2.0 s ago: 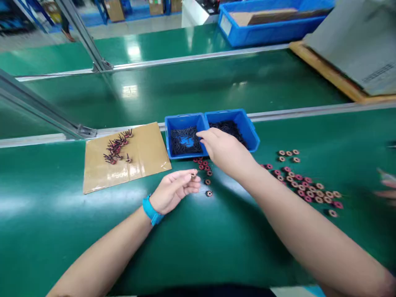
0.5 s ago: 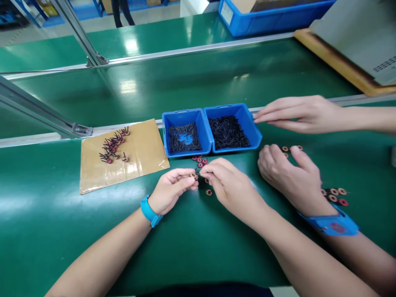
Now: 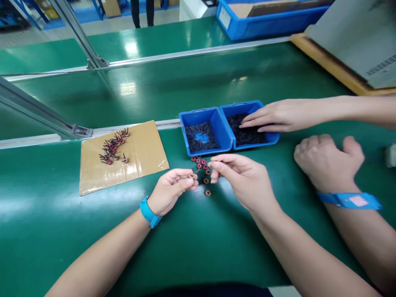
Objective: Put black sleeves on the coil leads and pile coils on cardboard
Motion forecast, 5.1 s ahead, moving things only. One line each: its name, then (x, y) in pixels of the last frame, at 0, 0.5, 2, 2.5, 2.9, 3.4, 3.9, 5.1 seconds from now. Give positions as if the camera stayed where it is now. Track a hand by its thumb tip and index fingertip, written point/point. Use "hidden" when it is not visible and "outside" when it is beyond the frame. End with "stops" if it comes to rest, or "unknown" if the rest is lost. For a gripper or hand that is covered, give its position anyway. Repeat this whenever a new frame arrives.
thin black sleeves: (208, 166) (202, 172) (198, 173) (202, 173) (200, 172) (201, 172) (198, 175) (193, 172)
right hand: (213, 162)/(211, 162) (207, 165)/(204, 164) (203, 174)/(200, 162) (207, 172)/(206, 166) (208, 170)/(207, 167) (206, 170)/(204, 167) (200, 176)/(199, 170) (200, 178)/(198, 185)

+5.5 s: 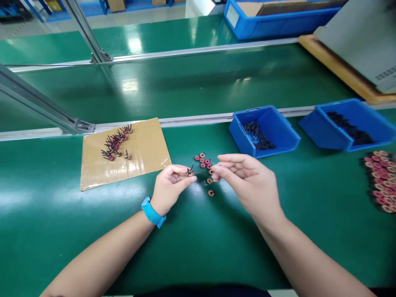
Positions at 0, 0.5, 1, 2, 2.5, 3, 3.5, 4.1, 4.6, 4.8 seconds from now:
copper-wound ring coil: (190, 173) (191, 174) (191, 174) (193, 176) (195, 177) stops
thin black sleeves: (210, 170) (199, 172) (198, 174) (198, 174) (200, 174) (199, 175) (201, 177) (202, 179) (203, 180) (206, 180)
left hand: (197, 179)/(186, 175) (197, 180)/(186, 175) (197, 181)/(186, 176) (198, 183)/(191, 176) (200, 184)/(192, 178) stops
right hand: (214, 167)/(218, 161) (205, 167)/(208, 168) (202, 170)/(205, 171) (205, 179)/(196, 164) (209, 177)/(197, 165) (205, 177)/(197, 161) (209, 180)/(199, 166) (209, 180)/(198, 160) (208, 182)/(200, 162) (208, 182)/(207, 170)

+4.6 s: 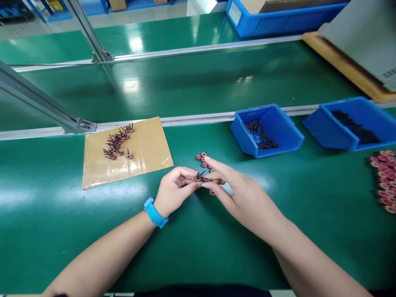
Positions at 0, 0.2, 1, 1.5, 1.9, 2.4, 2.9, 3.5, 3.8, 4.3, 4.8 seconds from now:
copper-wound ring coil: (199, 178) (197, 178) (197, 173) (198, 174) (198, 175) (198, 175) (200, 177) (200, 178) (199, 179) (205, 186) (206, 188)
left hand: (203, 185)/(196, 178) (204, 186)/(195, 177) (196, 178)/(196, 170) (196, 177)/(199, 170) (197, 177)/(200, 172) (199, 181)/(200, 172) (200, 183)/(200, 175) (200, 183)/(201, 173) (201, 187)/(203, 175) (206, 195)/(211, 187) (209, 198)/(212, 189)
right hand: (209, 181)/(201, 161) (209, 181)/(209, 169) (209, 176)/(203, 176) (207, 179)/(199, 177) (208, 179)/(198, 178) (207, 180)/(196, 178) (208, 179)/(199, 184) (210, 180)/(203, 184) (207, 182)/(206, 188) (212, 180)/(208, 185) (211, 184)/(212, 191)

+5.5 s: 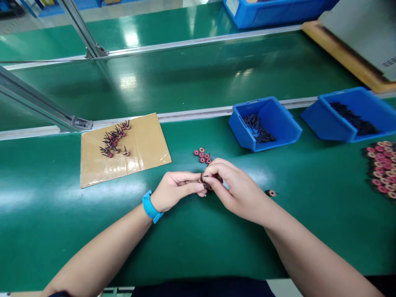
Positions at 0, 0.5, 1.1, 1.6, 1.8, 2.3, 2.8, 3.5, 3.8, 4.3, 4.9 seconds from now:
copper-wound ring coil: (202, 182) (185, 174) (113, 162) stops
red ring coil: hidden hidden hidden (207, 176) (207, 176) (191, 176) (193, 180) (194, 177) stops
small blue bin of black sleeves: (265, 124) (265, 124) (265, 124) (265, 124) (265, 124) (265, 124) (265, 124) (260, 121) (266, 115) (203, 130) (196, 133)
small cluster of red ring coils: (203, 156) (203, 156) (206, 170) (222, 193) (220, 192) (217, 196) stops
left hand: (204, 188)/(208, 182) (187, 179)/(185, 166) (119, 164)/(108, 164) (186, 177)/(193, 171) (202, 179)/(211, 168) (193, 181)/(194, 176) (195, 184)/(196, 178) (196, 181)/(196, 176) (195, 181)/(196, 176) (195, 181)/(196, 178) (194, 178)/(195, 174)
right hand: (207, 177)/(208, 185) (231, 146)/(220, 142) (209, 162)/(197, 166) (224, 185)/(213, 188) (224, 179)/(212, 182) (212, 180)/(207, 182) (232, 167)/(229, 170) (265, 132)/(264, 136) (256, 131)/(254, 136) (190, 149)/(190, 154) (228, 135)/(230, 136)

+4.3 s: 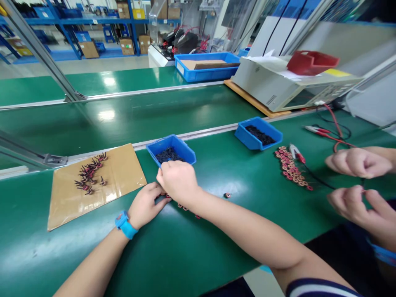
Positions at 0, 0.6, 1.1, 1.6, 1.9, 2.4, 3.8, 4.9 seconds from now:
red ring coil: (167, 196) (167, 193) (169, 197) (168, 197) (165, 190) (161, 185) (163, 188) (164, 188)
left hand: (169, 198)/(170, 195) (168, 196)/(169, 192) (170, 200)/(171, 195) (170, 201)/(171, 195) (167, 193)/(169, 187) (164, 189)/(166, 181) (168, 194)/(167, 185) (168, 194)/(168, 185)
right hand: (160, 171)/(162, 175) (192, 156)/(195, 156) (275, 114)/(271, 118) (179, 176)/(179, 175) (174, 164)/(173, 162) (166, 164)/(165, 165) (175, 180)/(178, 179) (175, 181)/(176, 179)

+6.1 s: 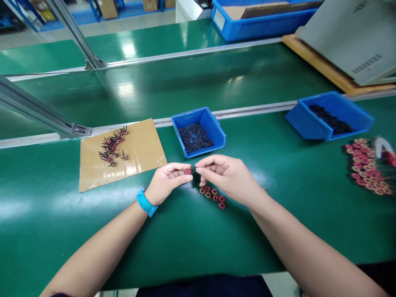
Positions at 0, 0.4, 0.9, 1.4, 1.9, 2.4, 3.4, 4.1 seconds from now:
red ring coil: (188, 172) (189, 171) (194, 177) (193, 177) (194, 177) (191, 173) (135, 169) hidden
thin black sleeves: (194, 169) (202, 165) (200, 166) (198, 167) (198, 169) (198, 170) hidden hidden
left hand: (193, 179)/(190, 167) (192, 177)/(190, 168) (195, 181)/(196, 173) (195, 181)/(197, 174) (196, 183)/(197, 178) (194, 181)/(192, 171) (140, 172)/(136, 168) (173, 183)/(170, 175)
right hand: (196, 170)/(197, 169) (206, 161)/(205, 153) (206, 162)/(197, 158) (206, 163)/(194, 160) (199, 172)/(185, 172) (202, 170)/(202, 171) (188, 147)/(185, 140) (189, 131)/(188, 135)

